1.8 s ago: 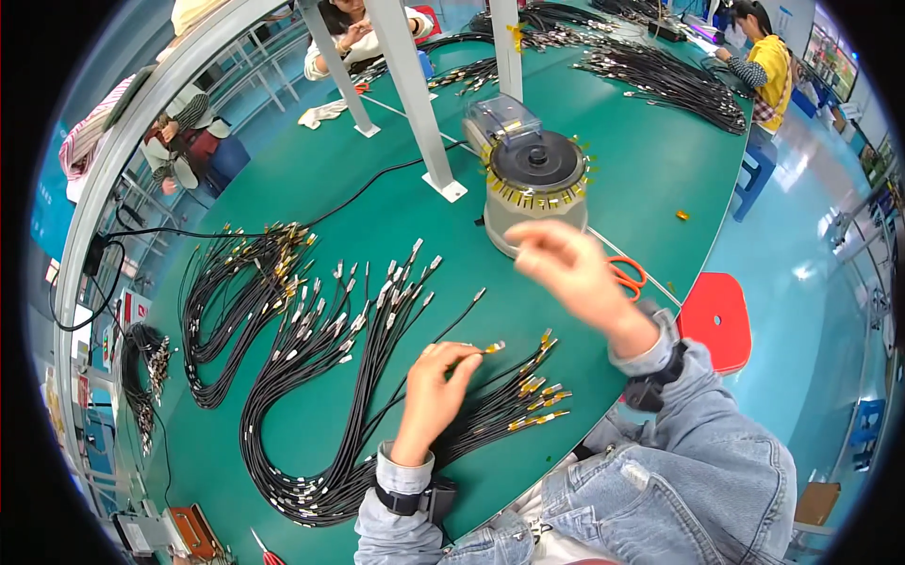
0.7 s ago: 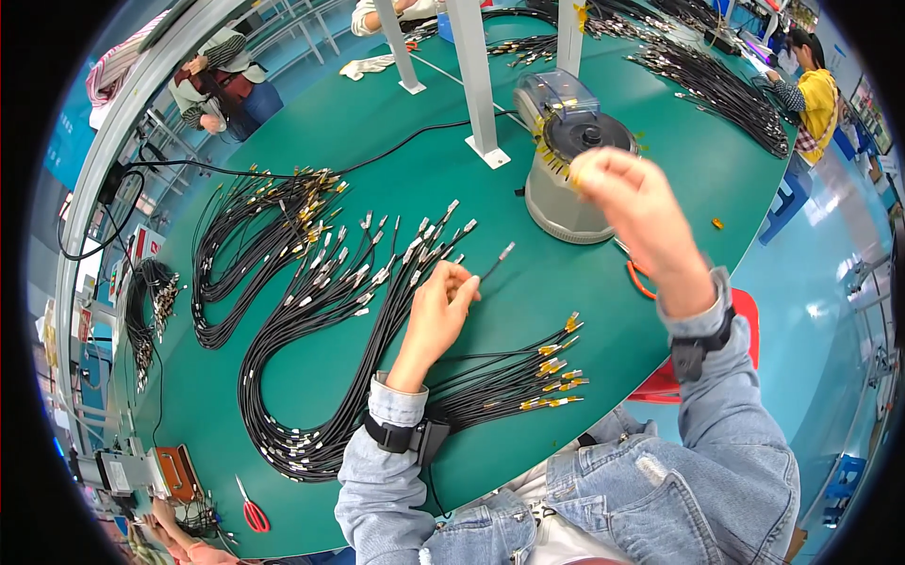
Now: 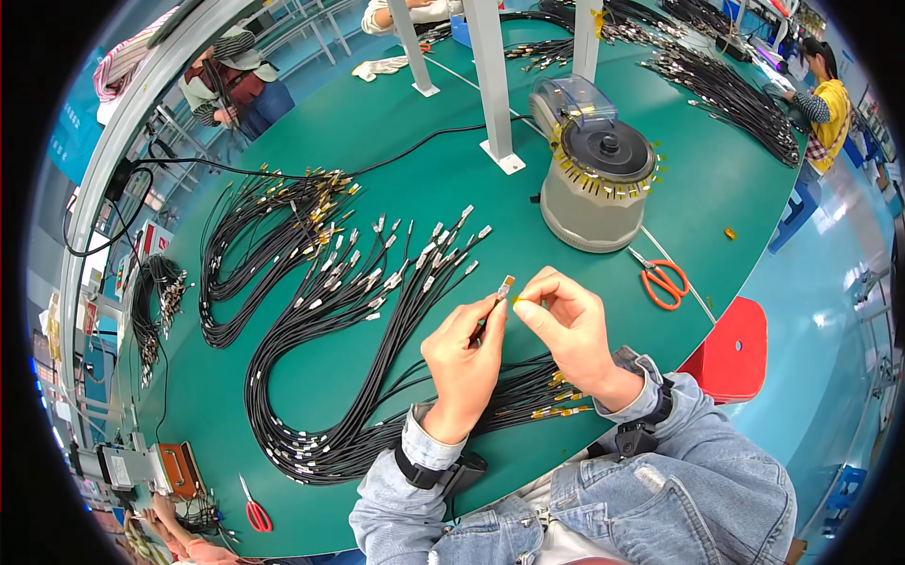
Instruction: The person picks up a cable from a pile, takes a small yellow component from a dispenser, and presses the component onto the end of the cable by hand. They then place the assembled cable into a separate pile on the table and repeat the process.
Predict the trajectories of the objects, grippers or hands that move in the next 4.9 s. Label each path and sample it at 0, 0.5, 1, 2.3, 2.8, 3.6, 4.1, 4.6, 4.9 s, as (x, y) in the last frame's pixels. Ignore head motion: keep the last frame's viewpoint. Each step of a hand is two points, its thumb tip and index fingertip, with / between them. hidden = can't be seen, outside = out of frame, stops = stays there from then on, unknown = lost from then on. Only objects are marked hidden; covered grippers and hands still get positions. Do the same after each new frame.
black cable with metal connector: (493, 307) (501, 310) (502, 310) (498, 314) (501, 311) (498, 305) (500, 306) (503, 309) (512, 311)

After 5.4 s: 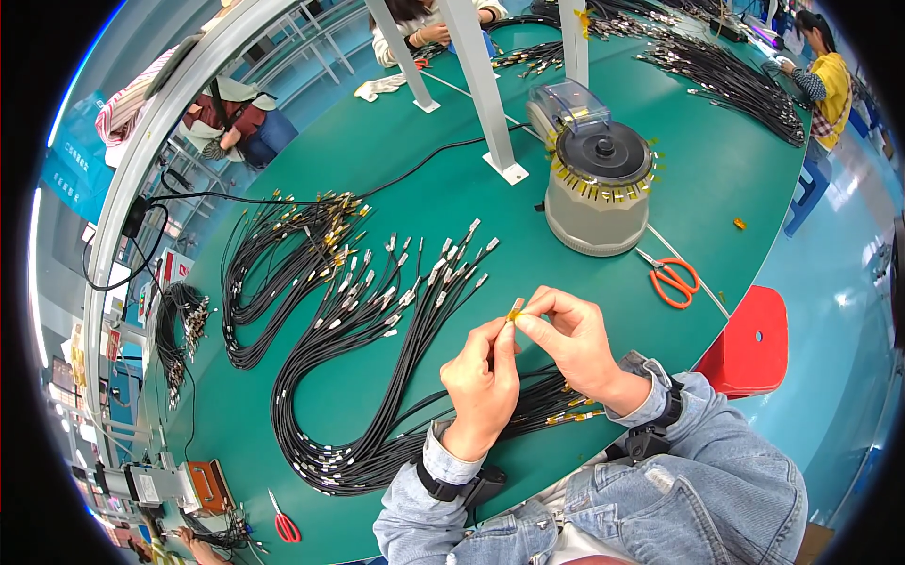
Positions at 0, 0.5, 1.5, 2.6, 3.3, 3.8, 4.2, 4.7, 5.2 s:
black cable with metal connector: (508, 323) (510, 323) (539, 316) (541, 330) (541, 330) hidden hidden hidden hidden
black cable with metal connector: hidden hidden hidden hidden (490, 258) (501, 321) stops
small yellow tape piece: (512, 315) (514, 316) (550, 307) (555, 321) (555, 321) hidden hidden hidden hidden
small yellow tape piece: hidden hidden hidden (581, 242) (533, 271) (504, 316) stops
left hand: (507, 328)/(506, 324) (510, 330)/(512, 330) (533, 332)/(527, 314) (434, 332)/(426, 329) (491, 270)/(490, 263) (502, 329)/(514, 326) (508, 335)/(511, 325) (510, 335)/(512, 328) (494, 318)/(513, 344)
right hand: (522, 324)/(520, 323) (522, 323)/(523, 324) (629, 207)/(617, 205) (595, 234)/(592, 240) (547, 272)/(543, 278) (515, 322)/(515, 323) (516, 323)/(517, 321) (518, 321)/(523, 319) (515, 331)/(520, 329)

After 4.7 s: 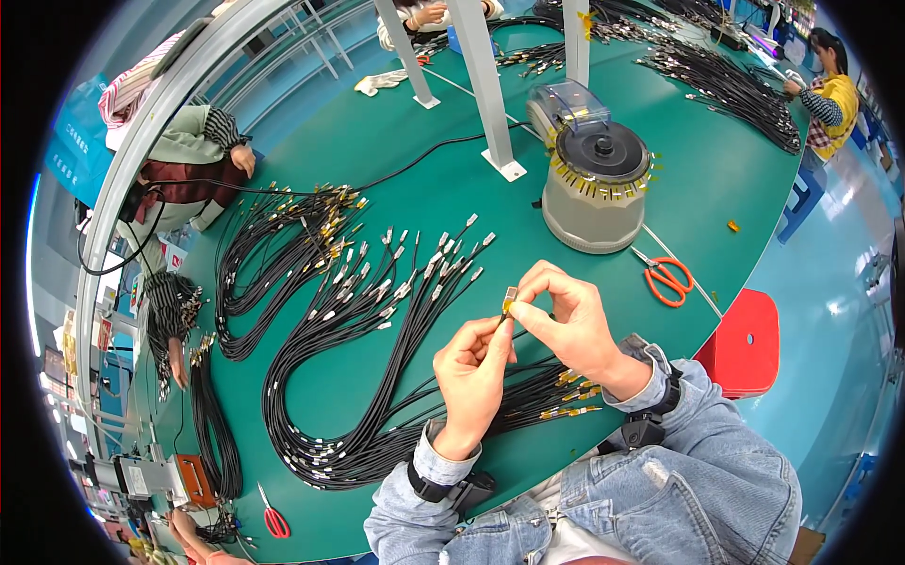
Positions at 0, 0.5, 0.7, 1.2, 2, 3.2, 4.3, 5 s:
left hand: (507, 326)/(509, 320) (492, 309)/(509, 335) (483, 309)/(506, 336) (488, 309)/(503, 313) (491, 316)/(486, 298) (495, 320)/(495, 320) (495, 317)/(503, 328) (494, 322)/(507, 326)

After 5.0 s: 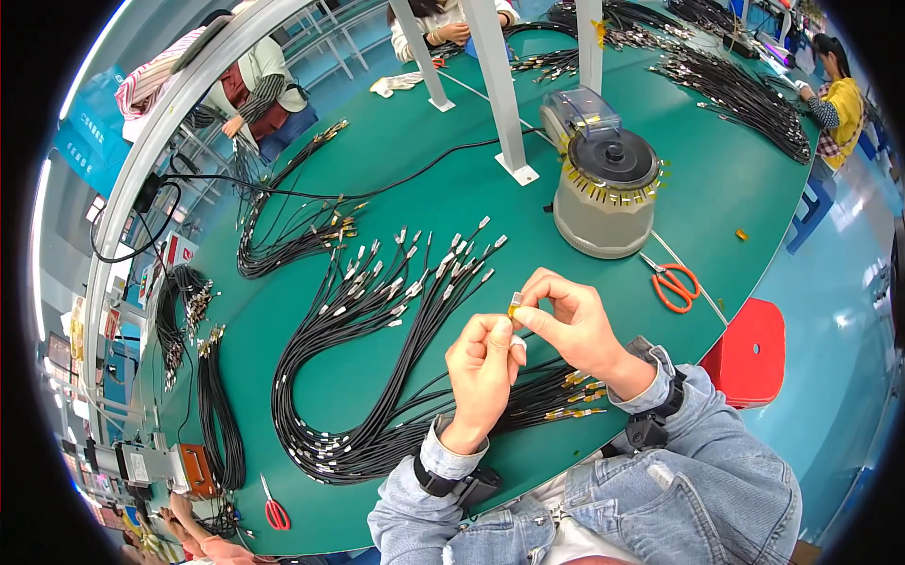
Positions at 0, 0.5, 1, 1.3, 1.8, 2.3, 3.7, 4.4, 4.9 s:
black cable with metal connector: (511, 319) (511, 316) (533, 322) (553, 334) (551, 325) (551, 325) (551, 325) hidden hidden
black cable with metal connector: hidden hidden hidden hidden hidden (444, 298) (486, 214) (493, 311) (512, 316)
small yellow tape piece: (513, 311) (514, 308) (541, 309) (571, 328) (564, 319) (564, 319) (564, 319) hidden hidden
small yellow tape piece: hidden hidden hidden hidden (656, 159) (641, 179) (558, 269) (516, 322) (516, 312)
left hand: (504, 321)/(516, 326) (502, 318)/(521, 328) (522, 339)/(528, 339) (526, 356)/(527, 342) (455, 310)/(449, 297) (443, 307)/(434, 302) (446, 255)/(445, 245) (496, 324)/(504, 309) (514, 330)/(513, 302)
right hand: (523, 316)/(523, 316) (518, 316)/(514, 318) (552, 292)/(544, 293) (667, 195)/(657, 193) (659, 155)/(659, 165) (652, 180)/(650, 191) (568, 267)/(567, 276) (525, 321)/(529, 324) (521, 318)/(531, 318)

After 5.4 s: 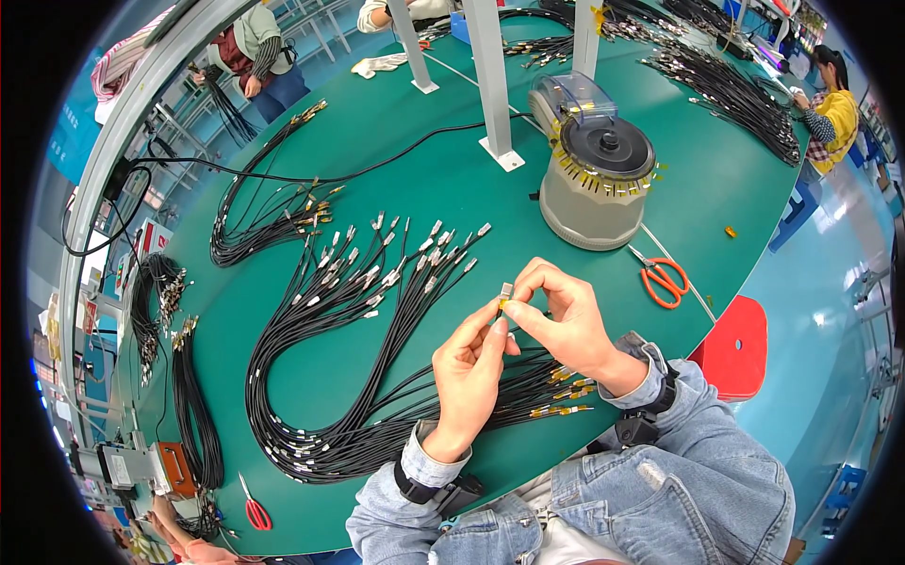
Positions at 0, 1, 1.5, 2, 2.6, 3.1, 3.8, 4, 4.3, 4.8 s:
black cable with metal connector: (499, 314) (496, 326) (498, 313) (489, 310) (497, 313) (498, 315) (500, 319) (502, 323) (511, 322) (543, 307)
small yellow tape piece: (503, 304) (502, 311) (502, 306) (493, 302) (499, 306) (501, 308) (503, 312) (505, 312) (515, 312) (556, 288)
left hand: (504, 328)/(501, 295) (481, 306)/(497, 312) (501, 319)/(493, 295) (491, 317)/(482, 294) (491, 317)/(497, 319) (489, 319)/(501, 322) (491, 323)/(503, 328) (491, 320)/(508, 331) (502, 319)/(523, 339) (516, 333)/(527, 339)
right hand: (510, 310)/(517, 308) (512, 320)/(515, 315) (515, 315)/(510, 310) (510, 313)/(506, 309) (511, 316)/(511, 315) (512, 317)/(511, 316) (511, 319)/(514, 319) (512, 312)/(512, 315) (523, 316)/(514, 317) (567, 286)/(554, 275)

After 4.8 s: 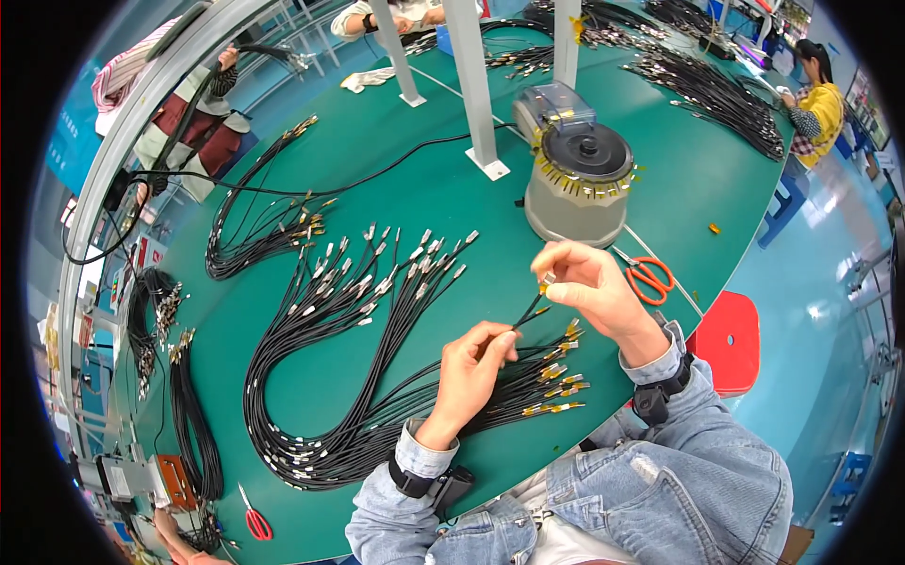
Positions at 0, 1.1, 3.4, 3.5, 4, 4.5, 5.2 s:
black cable with metal connector: (532, 307) (508, 315) (507, 327) (507, 327) (512, 324) (523, 325) (526, 321)
small yellow tape piece: (543, 288) (518, 291) (515, 313) (515, 313) (523, 314) (541, 317) (541, 313)
left hand: (507, 333)/(517, 339) (486, 347)/(502, 377) (501, 331)/(498, 329) (501, 332)/(498, 329) (516, 334)/(508, 326) (524, 370)/(521, 344) (404, 319)/(393, 310)
right hand: (553, 284)/(541, 275) (534, 291)/(509, 292) (522, 319)/(513, 321) (526, 321)/(516, 321) (529, 316)/(520, 315) (644, 206)/(634, 199) (641, 152)/(635, 158)

